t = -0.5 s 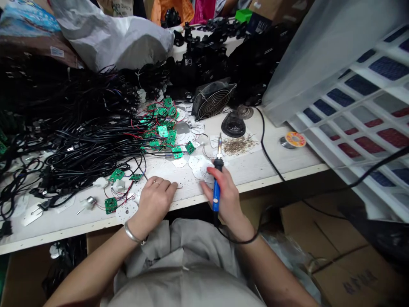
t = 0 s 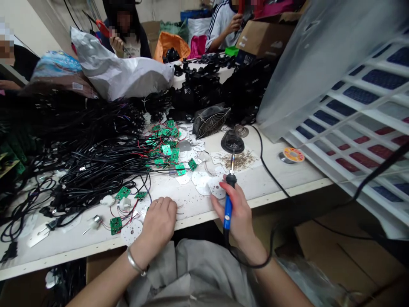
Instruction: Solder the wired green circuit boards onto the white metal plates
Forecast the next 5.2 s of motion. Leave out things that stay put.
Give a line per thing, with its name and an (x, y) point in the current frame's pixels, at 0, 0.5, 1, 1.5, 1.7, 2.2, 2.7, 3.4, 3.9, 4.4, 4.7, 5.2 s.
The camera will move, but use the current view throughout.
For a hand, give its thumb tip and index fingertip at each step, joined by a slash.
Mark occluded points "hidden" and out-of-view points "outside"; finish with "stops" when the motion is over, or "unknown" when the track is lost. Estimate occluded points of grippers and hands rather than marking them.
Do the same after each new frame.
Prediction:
blue soldering iron: (229, 200) (214, 212) (276, 204) (269, 198) (268, 197) (242, 221) (236, 223) (231, 221) (234, 220) (205, 223) stops
white metal plate: (217, 188) (188, 198) (188, 198) (188, 198) (188, 198) (188, 198) (188, 198) (188, 198) (188, 198) (186, 200) (184, 195) (184, 201)
left hand: (172, 206)/(173, 209) (171, 214)/(172, 213) (167, 215)/(170, 215) (173, 203)/(173, 207) (174, 199)/(173, 203) (177, 201)/(179, 206) (175, 201)/(177, 206) (175, 201)/(177, 205) (175, 201)/(177, 205) (174, 198)/(176, 201) (172, 192)/(173, 193) (178, 199)/(179, 203)
right hand: (212, 196)/(216, 183) (202, 202)/(200, 193) (264, 183)/(253, 180) (256, 177)/(248, 176) (256, 178)/(248, 176) (225, 204)/(214, 204) (217, 208)/(205, 208) (213, 207)/(203, 208) (216, 205)/(206, 206) (193, 213)/(190, 203) stops

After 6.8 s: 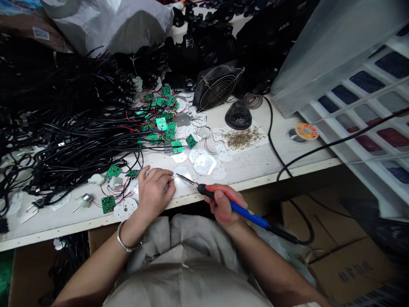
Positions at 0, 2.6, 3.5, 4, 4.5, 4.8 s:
blue soldering iron: (233, 205) (220, 198) (222, 201) stops
left hand: (172, 179)/(173, 184) (66, 209)/(58, 208) (68, 213)/(71, 218) (74, 205)/(75, 209) (66, 193)/(69, 192) (67, 183)/(69, 183)
right hand: (217, 190)/(205, 188) (204, 185)/(210, 183) unknown

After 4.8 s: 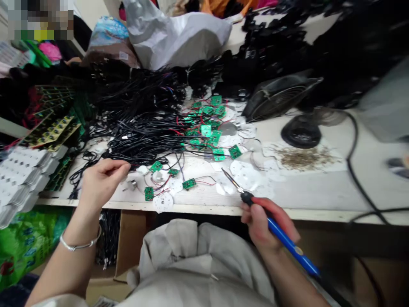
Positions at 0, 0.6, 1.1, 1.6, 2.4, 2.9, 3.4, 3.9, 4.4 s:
blue soldering iron: (272, 224) (288, 229) (244, 213) (247, 210) (286, 232) (285, 229) (291, 230) (255, 219) (292, 234)
left hand: (128, 167)/(128, 167) (217, 185)/(217, 190) (195, 175)/(192, 179) (214, 189)/(216, 192) stops
right hand: (250, 204)/(251, 200) (268, 207)/(265, 202) (227, 196)/(224, 188) (231, 196)/(231, 186) (263, 208)/(253, 208) (262, 208)/(251, 208) (266, 207)/(256, 207) (237, 207)/(236, 196) (265, 211)/(256, 210)

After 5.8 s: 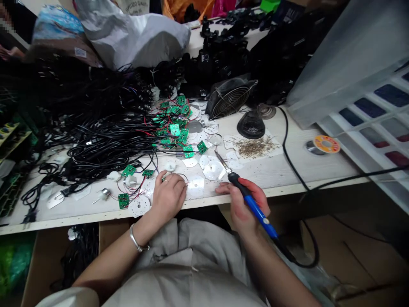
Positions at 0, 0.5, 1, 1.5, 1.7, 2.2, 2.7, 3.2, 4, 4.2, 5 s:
blue soldering iron: (251, 200) (246, 200) (230, 195) (212, 194) (213, 189) (214, 190) (206, 200) (204, 201) (295, 196) (288, 191) (282, 187)
white metal plate: (196, 185) (162, 194) (138, 194) (162, 192) (162, 192) (162, 192) (162, 192) (162, 192) hidden hidden hidden
wired green circuit board: (189, 152) (189, 152) (189, 152) (189, 152) (182, 167) (161, 215) hidden hidden hidden hidden hidden
wired green circuit board: (202, 148) (202, 148) (202, 148) (202, 148) (201, 148) (185, 167) stops
white metal plate: hidden hidden hidden (200, 181) (200, 181) (202, 180) (191, 186) (188, 184) stops
left hand: (185, 185)/(186, 187) (155, 193)/(156, 195) (128, 192)/(134, 191) (182, 163)/(182, 163) (194, 154)/(192, 154) (153, 198)/(156, 200) (167, 205)/(163, 203) (166, 213)/(170, 210) (170, 193)/(172, 187) (174, 193)/(174, 187) (169, 194)/(170, 194)
right hand: (233, 187)/(238, 180) (230, 185)/(234, 180) (220, 181)/(216, 173) (201, 185)/(204, 175) (204, 186)/(203, 174) (211, 187)/(204, 172) (197, 191)/(193, 185) (195, 193)/(193, 182) (284, 172)/(272, 170) (279, 168)/(268, 167) (272, 167)/(263, 165)

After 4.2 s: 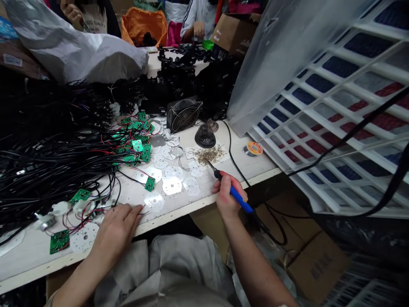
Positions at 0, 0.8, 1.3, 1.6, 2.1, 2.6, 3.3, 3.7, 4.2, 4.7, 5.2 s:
blue soldering iron: (234, 192) (230, 189) (223, 207) (196, 220) (198, 221) (200, 221) (199, 220) (191, 221) (186, 221) (191, 216) (196, 217)
left hand: (140, 215)/(140, 207) (134, 217)/(136, 216) (142, 205)/(145, 206) (140, 206)/(144, 209) (140, 207)/(142, 210) (138, 209)/(139, 211) (145, 207)/(147, 206) (143, 206)/(145, 205) (142, 205)/(144, 206) (142, 205)/(146, 206) (146, 210)/(147, 206)
right hand: (225, 174)/(219, 173) (221, 173)/(216, 172) (211, 189)/(206, 186) (179, 209)/(174, 210) (182, 209)/(176, 209) (185, 208)/(179, 207) (183, 209)/(178, 207) (176, 211)/(170, 215) (171, 212)/(165, 215) (176, 207)/(170, 210) (180, 206)/(174, 207)

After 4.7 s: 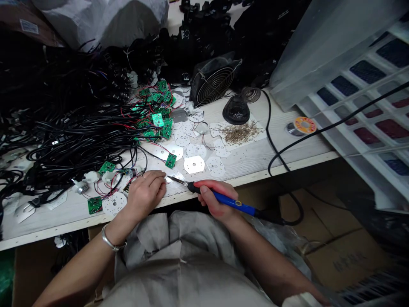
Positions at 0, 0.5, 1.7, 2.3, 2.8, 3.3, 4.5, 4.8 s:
left hand: (163, 181)/(166, 182) (167, 185)/(168, 182) (164, 180)/(166, 182) (164, 180)/(167, 182) (160, 199)/(157, 190) (27, 172)/(32, 161) (56, 205)/(53, 211) outside/(6, 192)

